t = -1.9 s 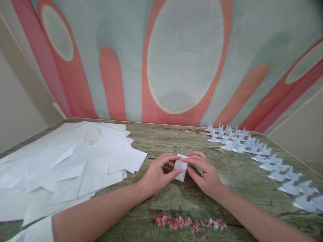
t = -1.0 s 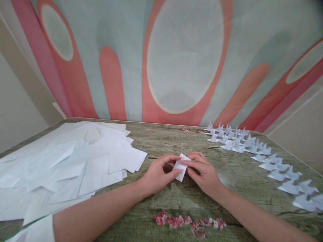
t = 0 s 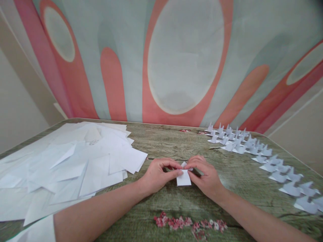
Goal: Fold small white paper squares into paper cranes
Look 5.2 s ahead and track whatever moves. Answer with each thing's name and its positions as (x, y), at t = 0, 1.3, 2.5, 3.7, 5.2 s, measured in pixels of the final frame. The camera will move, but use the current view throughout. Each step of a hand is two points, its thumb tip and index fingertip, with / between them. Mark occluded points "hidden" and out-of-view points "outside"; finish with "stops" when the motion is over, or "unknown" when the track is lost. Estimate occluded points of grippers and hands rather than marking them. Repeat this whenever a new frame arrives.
small folded white paper square: (184, 175) (180, 172) (178, 171) (185, 161) (180, 168)
left hand: (183, 172)/(184, 170) (181, 167)/(178, 166) (181, 167)/(181, 165) (177, 165)/(181, 158) (179, 169)/(180, 169)
right hand: (187, 171)/(185, 170) (188, 168)/(188, 166) (184, 170)/(183, 173) (192, 160)/(190, 161) (186, 170)/(181, 167)

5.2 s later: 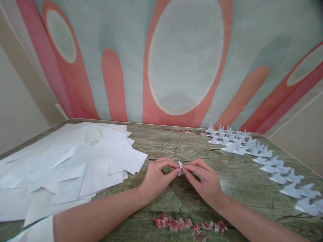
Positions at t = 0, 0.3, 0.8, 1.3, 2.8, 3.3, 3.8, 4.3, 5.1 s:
small folded white paper square: (181, 169) (180, 168) (179, 168) (181, 171) (184, 176) (185, 177) (183, 173) (184, 172) (181, 175)
right hand: (187, 171)/(181, 168) (186, 172)/(180, 168) (186, 173)/(179, 169) (185, 173)/(178, 171) (184, 169)/(183, 174) (184, 170)/(183, 175) (182, 170)/(182, 174) (181, 174)/(185, 179) (179, 175)/(185, 184)

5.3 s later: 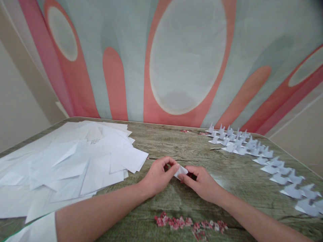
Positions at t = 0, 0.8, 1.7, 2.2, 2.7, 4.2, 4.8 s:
left hand: (178, 166)/(178, 170) (179, 168)/(181, 172) (180, 168)/(183, 169) (180, 167)/(180, 162) (180, 166)/(178, 159) (180, 167)/(182, 170) (178, 167)/(180, 171)
right hand: (180, 176)/(187, 183) (181, 172)/(183, 180) (182, 170)/(185, 178) (179, 175)/(181, 184) (178, 174)/(180, 185) (183, 169)/(183, 177) (183, 170)/(183, 176)

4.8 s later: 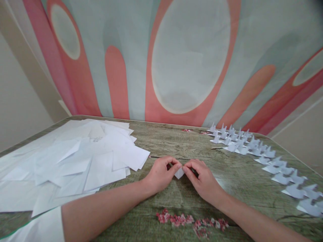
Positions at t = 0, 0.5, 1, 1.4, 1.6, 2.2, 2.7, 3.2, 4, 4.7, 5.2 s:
left hand: (180, 165)/(182, 169) (180, 165)/(182, 169) (180, 164)/(183, 158) (179, 163)/(181, 158) (179, 164)/(182, 160) (178, 173)/(176, 175) (177, 173)/(176, 174) (176, 172)/(177, 174) (175, 176)/(183, 172) (179, 191)/(181, 176) (179, 190)/(180, 177)
right hand: (184, 168)/(185, 174) (184, 170)/(185, 176) (186, 166)/(186, 173) (190, 169)/(182, 166) (189, 171)/(182, 170) (187, 173)/(182, 173) (188, 176)/(184, 174) (186, 171)/(187, 175) (186, 169)/(187, 172) stops

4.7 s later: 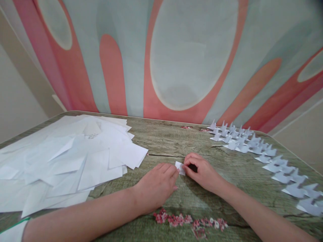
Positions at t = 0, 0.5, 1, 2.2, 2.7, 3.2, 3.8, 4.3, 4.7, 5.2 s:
left hand: (177, 190)/(179, 175) (178, 190)/(179, 175) (176, 192)/(178, 176) (174, 171)/(174, 172) (174, 172)/(174, 172) (173, 172)/(173, 173) (171, 178)/(179, 173) (173, 177)/(176, 175) (175, 175)/(175, 175) (174, 178)/(172, 180)
right hand: (185, 167)/(186, 171) (184, 167)/(186, 171) (185, 168)/(186, 170) (185, 173)/(186, 173) (185, 174)/(185, 175) (184, 171)/(185, 174) (184, 171)/(185, 173) (184, 173)/(185, 173) (184, 177)/(183, 179) (185, 181)/(182, 182)

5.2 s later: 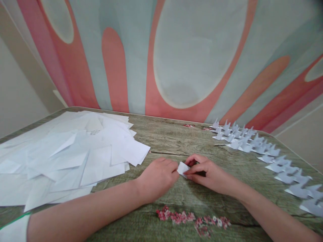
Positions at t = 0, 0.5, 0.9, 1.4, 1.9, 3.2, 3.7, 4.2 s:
left hand: (176, 175)/(174, 177) (178, 177)/(174, 179) (175, 182)/(178, 180) (175, 183)/(178, 180) (177, 184)/(184, 177) stops
right hand: (188, 178)/(185, 180) (188, 178)/(186, 179) (189, 176)/(189, 178) (189, 172)/(189, 175) stops

